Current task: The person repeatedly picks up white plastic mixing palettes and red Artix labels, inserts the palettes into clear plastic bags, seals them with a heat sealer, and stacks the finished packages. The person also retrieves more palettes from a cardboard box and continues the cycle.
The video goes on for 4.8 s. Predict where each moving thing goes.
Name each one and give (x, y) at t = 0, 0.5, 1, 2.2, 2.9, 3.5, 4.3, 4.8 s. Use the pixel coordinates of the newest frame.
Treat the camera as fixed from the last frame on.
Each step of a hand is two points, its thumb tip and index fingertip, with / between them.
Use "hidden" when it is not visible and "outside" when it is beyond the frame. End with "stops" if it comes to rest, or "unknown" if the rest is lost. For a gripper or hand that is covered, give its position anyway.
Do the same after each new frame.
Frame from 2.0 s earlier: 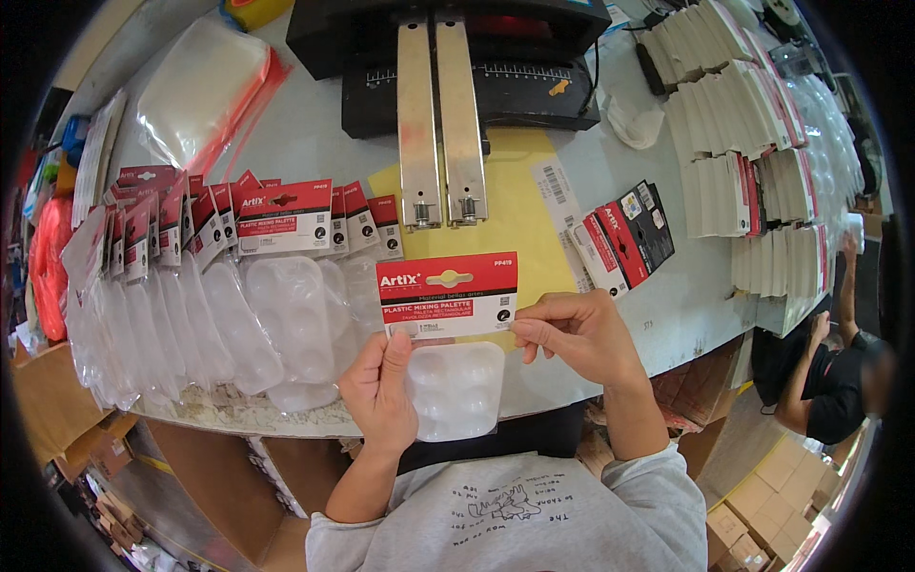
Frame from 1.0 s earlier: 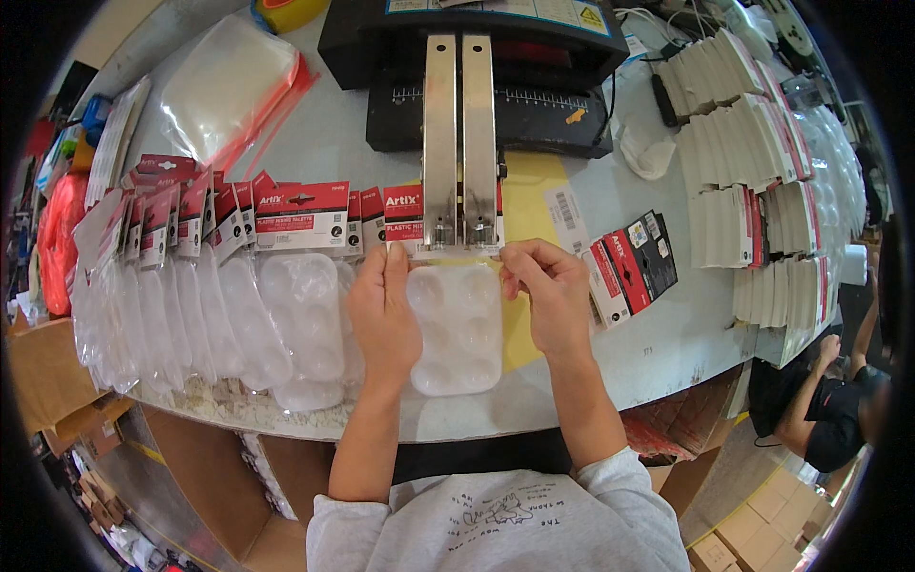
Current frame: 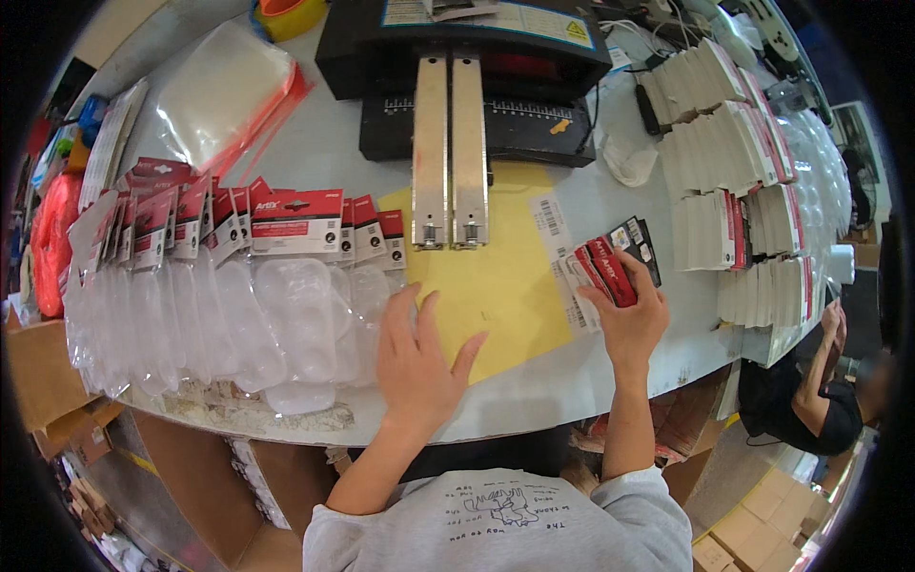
left hand: (472, 349)/(436, 305) (489, 370)/(481, 319) (468, 361)/(454, 317) (559, 519)/(596, 514) (547, 503)/(572, 504) (549, 501)/(571, 501) (557, 503)/(574, 501) (559, 501)/(579, 497)
right hand: (589, 291)/(626, 258) (577, 318)/(609, 271) (584, 423)/(617, 394) (511, 517)/(515, 519) (494, 503)/(500, 521) (602, 465)/(602, 483) (488, 485)/(502, 499) (424, 494)/(447, 503)

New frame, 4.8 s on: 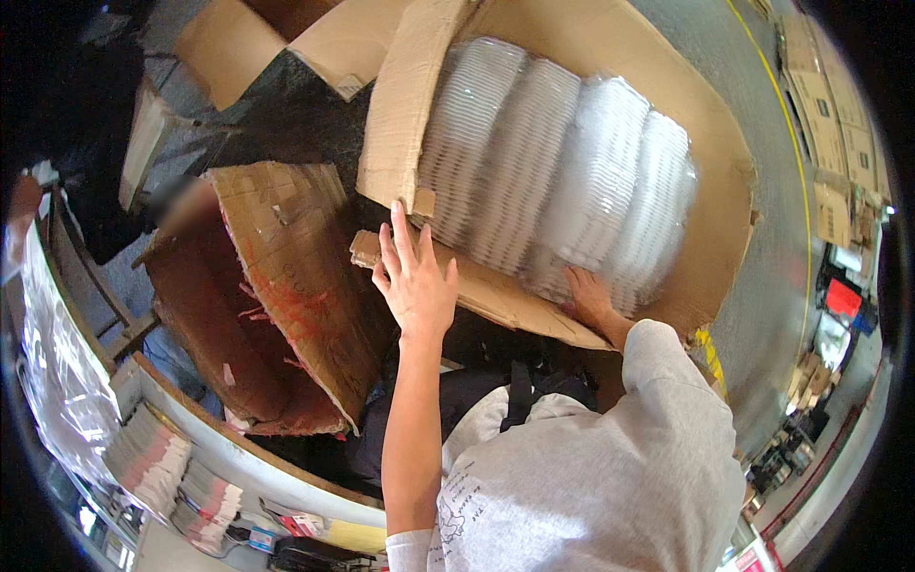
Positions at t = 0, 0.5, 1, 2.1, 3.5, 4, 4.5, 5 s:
stack of bagged white palettes: hidden hidden (439, 389) (372, 452) (424, 571) outside outside outside
stack of bagged white palettes: hidden hidden hidden (593, 260) (386, 554) (382, 563) (375, 551) outside
left hand: (448, 263)/(422, 227) (454, 261)/(426, 228) (484, 407)/(414, 338) (374, 475)/(347, 453) (460, 526)/(425, 497) (455, 529)/(417, 513) (470, 536)/(428, 511) (466, 553)/(430, 537)
right hand: (565, 306)/(565, 269) (567, 292)/(564, 270) (508, 368)/(467, 306) (583, 248)/(591, 201) (394, 545)/(346, 525) (387, 532)/(340, 528) (392, 531)/(343, 531) (390, 532)/(347, 553)

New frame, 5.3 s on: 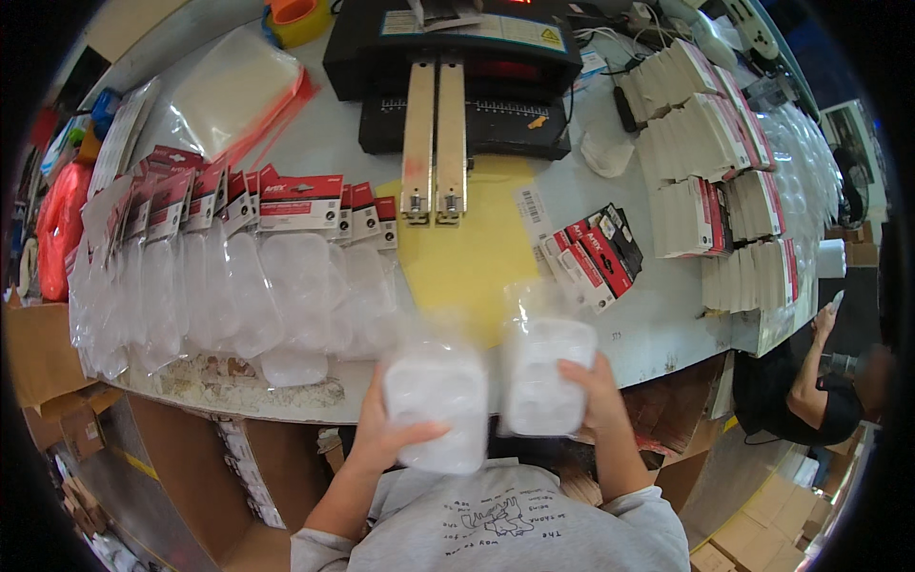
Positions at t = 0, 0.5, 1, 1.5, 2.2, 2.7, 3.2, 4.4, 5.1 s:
stack of bagged white palettes: (436, 408) (464, 378) (455, 398) stops
stack of bagged white palettes: (549, 376) (542, 369) (528, 378) stops
bagged white mixing palette: hidden hidden hidden hidden (453, 389) (422, 386) (422, 363) (103, 300) hidden
red Artix header card: (595, 259) (595, 259) (595, 249) (594, 245) (490, 314) (437, 290) (425, 257) (59, 210) hidden
left hand: (444, 427)/(420, 355) (456, 405)/(426, 358) (394, 365)/(367, 346) (412, 333)/(396, 329) (439, 350)/(445, 351) (373, 323)/(386, 324) (377, 280)/(385, 300) (59, 252)/(70, 248) (411, 373)/(374, 358)
right hand: (557, 366)/(558, 335) (536, 393)/(568, 344) (563, 278)/(623, 225) (572, 273)/(615, 225) (471, 337)/(495, 300) (502, 325)/(500, 337) (483, 278)/(482, 296) (578, 265)/(618, 215) (580, 259)/(615, 222)

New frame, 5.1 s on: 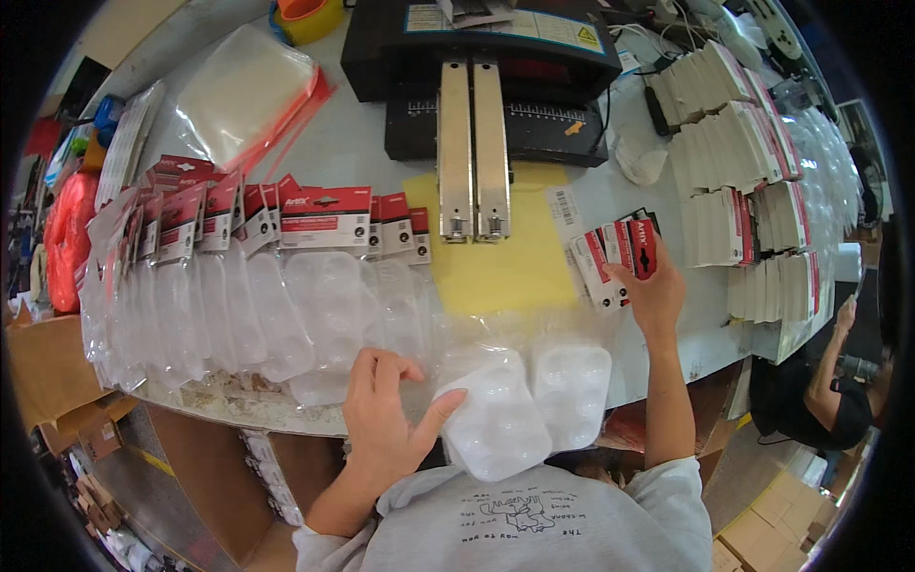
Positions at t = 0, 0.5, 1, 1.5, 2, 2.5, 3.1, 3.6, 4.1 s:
bagged white mixing palette: (493, 419) (492, 412) (492, 413) (491, 419) (464, 412) (471, 436) (467, 332) stops
red Artix header card: (632, 249) (501, 371) (375, 354) (503, 332) (472, 304) (475, 321) (446, 212) (457, 221) (460, 224)
left hand: (448, 394)/(409, 380) (445, 385)/(436, 388) (467, 390)/(454, 374) (477, 372)/(481, 372) (404, 344)/(424, 351) (407, 357)/(428, 375) (411, 249)/(421, 275) (413, 242)/(420, 268) (411, 246)/(417, 265)
right hand: (612, 268)/(647, 230) (589, 356)/(593, 289) (552, 371)/(561, 286) (517, 363)/(532, 324) (536, 349)/(532, 353) (542, 357)/(538, 371) (515, 247)/(512, 259) stops

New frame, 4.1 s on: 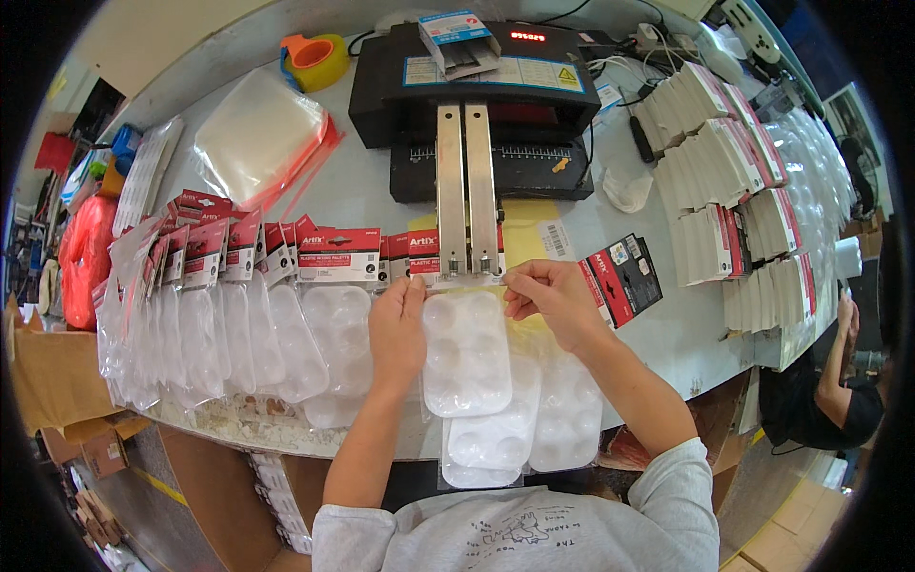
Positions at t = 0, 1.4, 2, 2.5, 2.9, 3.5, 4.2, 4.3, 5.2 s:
bagged white mixing palette: hidden (496, 412) (490, 419) (470, 423) (466, 419) (466, 385) (189, 341) (183, 338) (175, 329)
red Artix header card: (618, 280) (630, 275) (517, 339) (472, 340) (467, 335) (458, 292) (153, 251) (155, 251) (165, 252)
red Artix header card: hidden hidden (606, 275) (606, 275) (606, 275) (606, 275) (606, 275) (606, 277) (498, 325)
left hand: (416, 281)/(422, 299) (468, 360)/(444, 351) (462, 374)/(474, 368) (420, 363)/(429, 368) (411, 363)/(421, 361) (411, 311)/(420, 331) (139, 284)/(150, 295) (134, 277)/(138, 286) (468, 390)/(476, 377)
right hand: (511, 278)/(504, 286) (618, 298)/(641, 264) (514, 356)/(521, 328) (526, 351)/(530, 337) (534, 362)/(527, 365) (516, 307)/(514, 320) (611, 313)/(648, 258) (609, 313)/(646, 259) (545, 373)/(539, 336)

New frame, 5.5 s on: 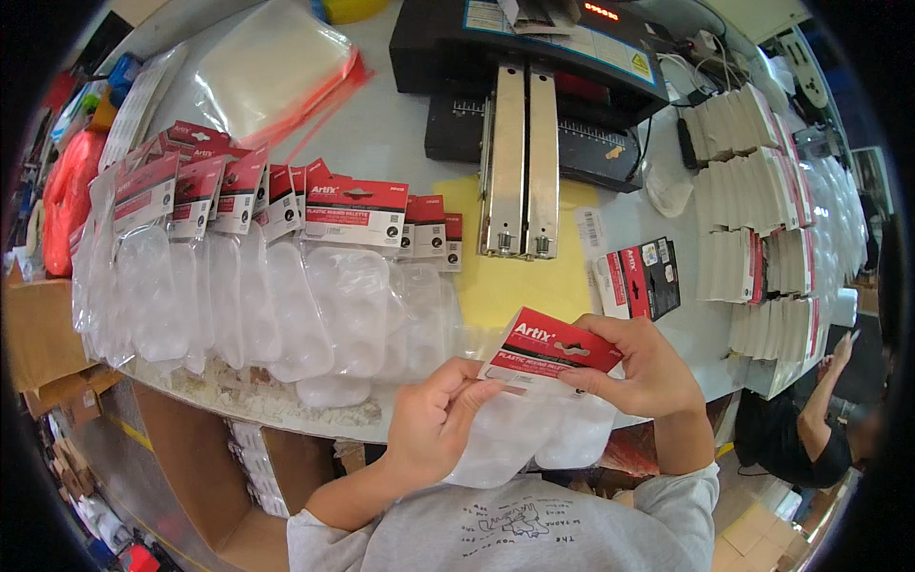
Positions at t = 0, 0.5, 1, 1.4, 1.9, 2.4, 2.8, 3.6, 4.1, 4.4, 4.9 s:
bagged white mixing palette: (500, 432) (504, 431) (509, 428) (484, 418) (491, 343) (327, 399) hidden hidden hidden hidden hidden
red Artix header card: (549, 355) (565, 343) (567, 344) (525, 319) (504, 228) (296, 276) hidden hidden hidden hidden hidden
bagged white mixing palette: hidden hidden hidden hidden hidden (498, 414) (498, 414) (504, 426) (485, 425) (480, 417) (488, 340)
red Artix header card: (639, 280) (639, 280) (639, 280) (639, 280) (639, 280) (639, 280) (637, 273) (542, 351) (502, 326) (495, 314) (479, 230)
left hand: (490, 383)/(493, 379) (479, 375)/(481, 375) (473, 369)/(475, 365) (438, 352)/(445, 354) (440, 254)/(447, 276) (240, 327)/(254, 320) (398, 371)/(364, 358) (488, 381)/(493, 385) (438, 356)/(448, 369) (441, 331)/(446, 349) (444, 266)/(442, 277)
right hand: (569, 383)/(565, 347) (564, 363)/(567, 319) (567, 352)/(574, 320) (562, 364)/(556, 367) (552, 265)/(544, 276) (626, 288)/(666, 252) (606, 297)/(656, 263) (543, 381)/(555, 347) (561, 364)/(556, 368) (552, 351)/(547, 360) (574, 267)/(563, 267)

